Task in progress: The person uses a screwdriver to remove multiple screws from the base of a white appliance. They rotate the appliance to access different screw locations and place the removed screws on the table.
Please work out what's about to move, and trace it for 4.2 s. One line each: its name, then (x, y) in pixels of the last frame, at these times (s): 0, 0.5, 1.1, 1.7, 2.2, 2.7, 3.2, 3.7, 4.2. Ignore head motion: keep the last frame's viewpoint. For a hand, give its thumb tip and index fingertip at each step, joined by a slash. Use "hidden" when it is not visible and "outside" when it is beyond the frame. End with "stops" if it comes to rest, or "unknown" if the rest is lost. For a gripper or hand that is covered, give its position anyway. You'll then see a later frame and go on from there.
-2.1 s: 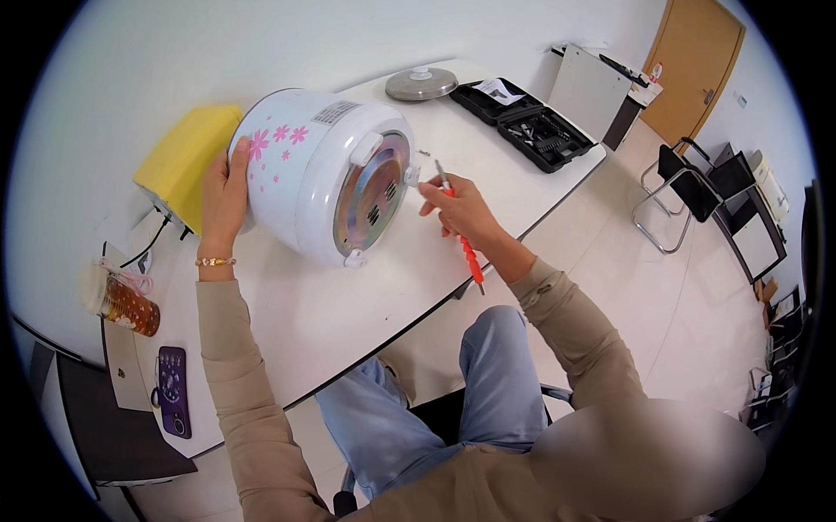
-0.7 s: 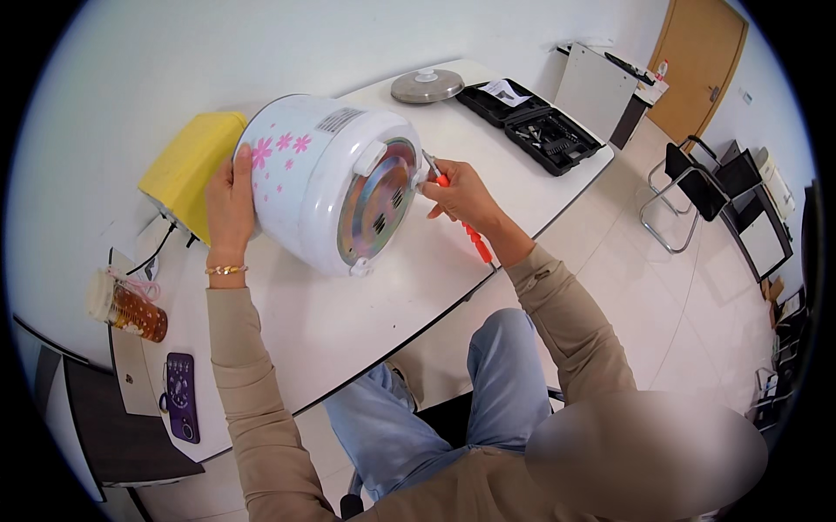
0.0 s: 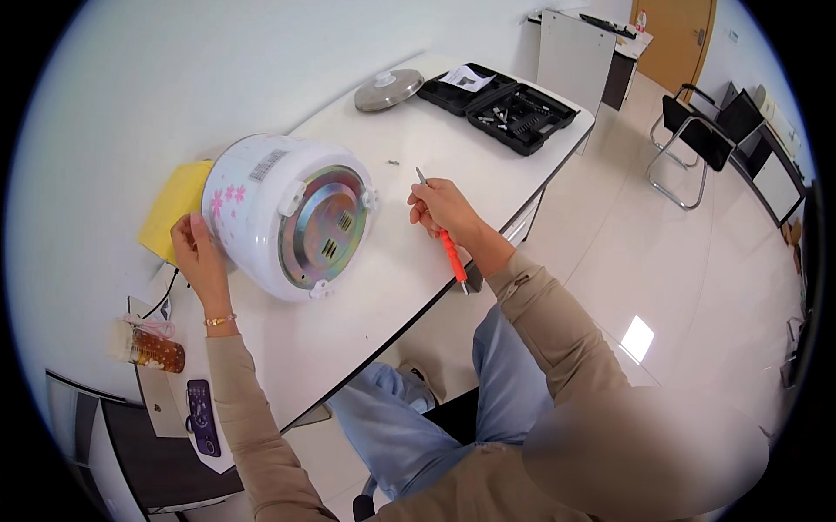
white rice cooker with pink flowers: (287, 215) (295, 203) (300, 203) (300, 202) (300, 202) (292, 205) stops
orange flexible screwdriver: (445, 236) (456, 200) hidden hidden (443, 181) (445, 295) (428, 360) (443, 371) (449, 378)
small metal screw: (395, 163) (395, 163) hidden hidden hidden hidden hidden (396, 347) (376, 344)
left hand: (198, 215)/(202, 219) (234, 253)/(209, 239) (241, 255)/(212, 240) (237, 256)/(213, 241) (237, 257)/(214, 242) (274, 280)/(265, 269) (385, 353)/(380, 337) (389, 356)/(391, 340) (369, 349)/(371, 332)
right hand: (416, 190)/(414, 203) (416, 178)/(421, 180) (399, 154)/(400, 152) (396, 166)/(402, 156) (408, 161)/(411, 159) (400, 263)/(412, 257) (383, 340)/(397, 340) (410, 339)/(409, 349) (420, 336)/(408, 353)

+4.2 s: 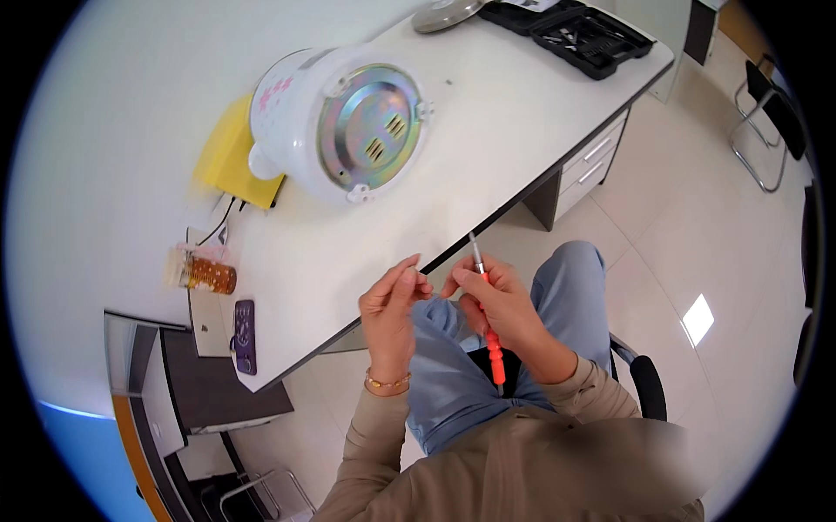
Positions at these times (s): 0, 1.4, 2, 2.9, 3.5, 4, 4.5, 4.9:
orange flexible screwdriver: (489, 317) (478, 340) (476, 418) (439, 244) (434, 244) (436, 240) (434, 240) (430, 238)
small metal screw: (417, 270) (411, 276) (367, 226) (371, 206) stops
left hand: (407, 275)/(414, 256) (407, 284)/(410, 267) (364, 237)/(369, 225) (363, 210)/(372, 203) stops
right hand: (463, 265)/(448, 283) (451, 295)/(427, 296) (464, 412)/(444, 415) (461, 267)/(453, 236) (453, 265)/(446, 234) (455, 263)/(448, 229) (454, 263)/(447, 228) (454, 258)/(443, 220)

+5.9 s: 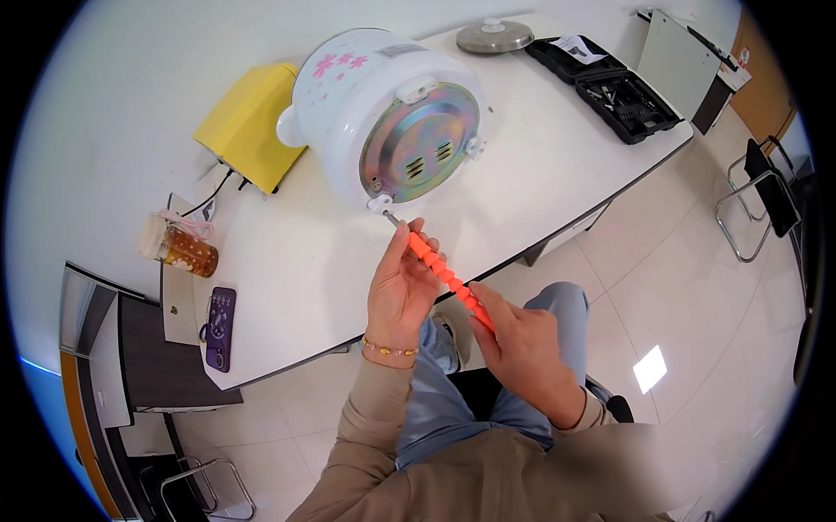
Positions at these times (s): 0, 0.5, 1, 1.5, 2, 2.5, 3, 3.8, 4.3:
white rice cooker with pink flowers: (388, 120) (388, 120) (374, 126) stops
orange flexible screwdriver: (448, 277) (441, 281) (461, 278) (465, 263) (467, 258) (469, 255) stops
small metal screw: (384, 211) (379, 213) (401, 216) stops
left hand: (396, 230)/(419, 224) (253, 132)/(262, 121) (280, 126)/(295, 120) (278, 129)/(290, 122) stops
right hand: (472, 324)/(477, 288) (459, 319)/(468, 298) (480, 313)/(488, 303) (490, 295)/(508, 291) (490, 286)/(510, 288) (491, 280)/(508, 279) (497, 272)/(512, 275) stops

